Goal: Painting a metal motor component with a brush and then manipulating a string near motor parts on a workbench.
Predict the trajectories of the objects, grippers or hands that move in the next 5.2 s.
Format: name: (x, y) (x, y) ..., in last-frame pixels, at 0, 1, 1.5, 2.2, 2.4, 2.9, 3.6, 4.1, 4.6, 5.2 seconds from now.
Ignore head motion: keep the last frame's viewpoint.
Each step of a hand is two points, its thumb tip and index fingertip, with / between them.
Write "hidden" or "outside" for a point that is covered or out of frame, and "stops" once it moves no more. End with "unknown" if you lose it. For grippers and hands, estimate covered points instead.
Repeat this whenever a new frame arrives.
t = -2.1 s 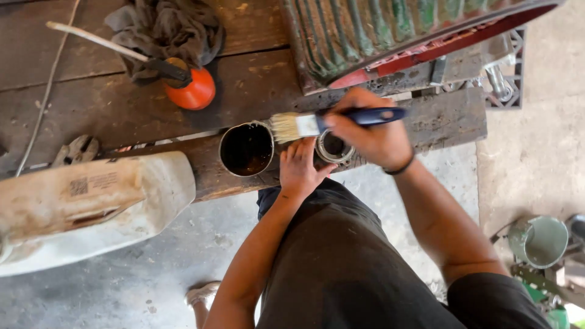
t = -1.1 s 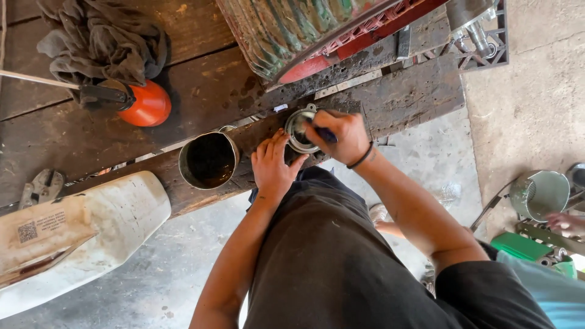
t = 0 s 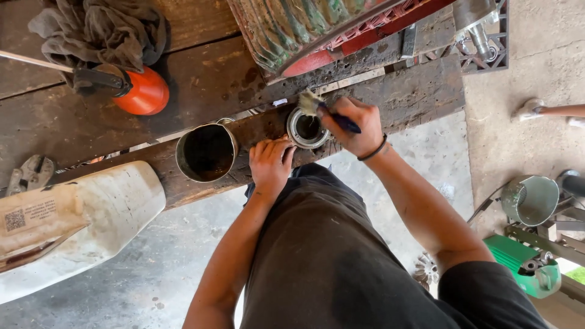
blue-handled paintbrush: (329, 113) (355, 132) (359, 145) (361, 150) (365, 155) (361, 166) (377, 144) (365, 171) (387, 148) (363, 154)
small silver bearing cap: (308, 128) (308, 128) (313, 136) (316, 135) (315, 139) (316, 138) (323, 139) (330, 135) (332, 132) (326, 132)
left hand: (296, 146)/(290, 144) (296, 147)/(292, 147) (313, 161)/(315, 118) (324, 162)/(304, 118) (310, 166)/(300, 124) (310, 166)/(297, 125) (315, 166)/(315, 118) (322, 168)/(316, 121) (331, 160)/(336, 119) (322, 158)/(321, 111)
right hand: (317, 127)/(327, 131) (346, 128)/(359, 133) (356, 140)/(365, 146) (356, 153)/(361, 154) (363, 154)/(369, 155) (361, 161)/(367, 165) (372, 150)/(377, 156) (367, 168)/(374, 175) (379, 146)/(384, 145) (364, 150)/(367, 154)

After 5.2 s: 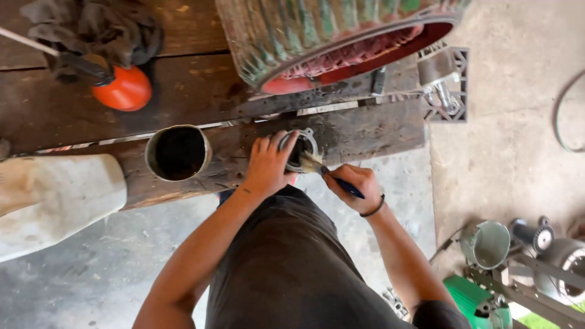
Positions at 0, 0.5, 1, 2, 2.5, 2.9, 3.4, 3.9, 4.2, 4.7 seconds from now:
blue-handled paintbrush: (331, 175) (328, 151) (374, 164) (350, 145) (182, 144) (177, 143) (265, 153) (279, 135) (311, 125) (325, 141)
small silver bearing cap: (299, 151) (306, 152) (313, 146) (299, 145) (265, 146) (265, 146) (265, 146) (265, 146) (276, 146) (283, 144)
left hand: (294, 177)/(296, 133) (296, 176)/(293, 130) (303, 142)/(284, 154) (289, 162)/(282, 131) (269, 181)/(262, 159) (245, 204)/(243, 183) (258, 201)/(258, 187) (268, 180)/(262, 161) (278, 162)/(264, 134) (281, 164)/(269, 132)
right hand: (332, 172)/(335, 176) (321, 146)/(330, 155) (377, 155)/(379, 164) (343, 138)/(350, 147) (176, 152)/(185, 143) (170, 146)/(180, 141) (256, 148)/(269, 153) (266, 128)/(286, 132) (295, 111)/(317, 121) (313, 139)/(326, 144)

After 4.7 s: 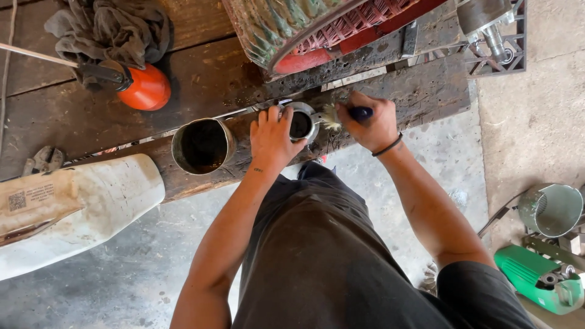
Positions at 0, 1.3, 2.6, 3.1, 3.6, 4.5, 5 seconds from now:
blue-handled paintbrush: (347, 114) (370, 111) (394, 122) (391, 129) (389, 135) (352, 112) (352, 112)
small silver bearing cap: (301, 124) (295, 145) hidden outside outside hidden hidden
left hand: (304, 144)/(288, 112) (290, 156)/(286, 127) unknown
right hand: (334, 114)/(349, 118) (371, 102)/(379, 110) (394, 123)/(401, 125) unknown

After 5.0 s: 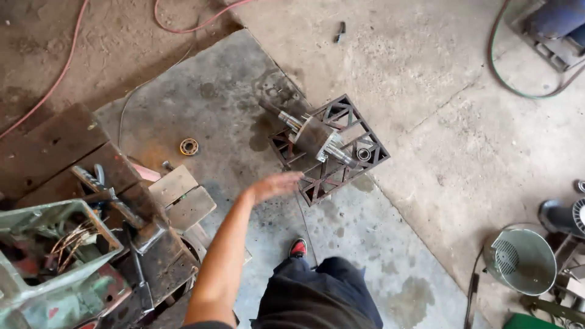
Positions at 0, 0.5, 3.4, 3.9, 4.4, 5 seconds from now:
red air hose: (197, 27) (197, 27) (197, 27) outside outside outside
left hand: (295, 191)/(302, 175) (244, 181)/(235, 178) unknown

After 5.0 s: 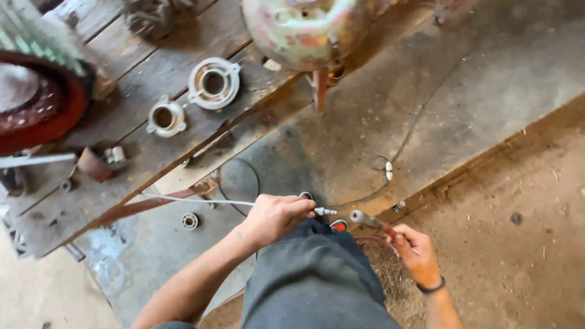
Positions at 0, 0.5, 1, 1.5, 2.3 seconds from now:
long thin metal air nozzle: (224, 202) (171, 279) (199, 303) (212, 284) (294, 221)
red air hose: (382, 227) (370, 324) outside outside (377, 319)
left hand: (313, 214)/(311, 211) (310, 304)/(310, 299) outside outside (221, 203)/(201, 176)
right hand: (395, 240)/(386, 242) outside/(368, 309) outside outside (392, 314)/(393, 315)

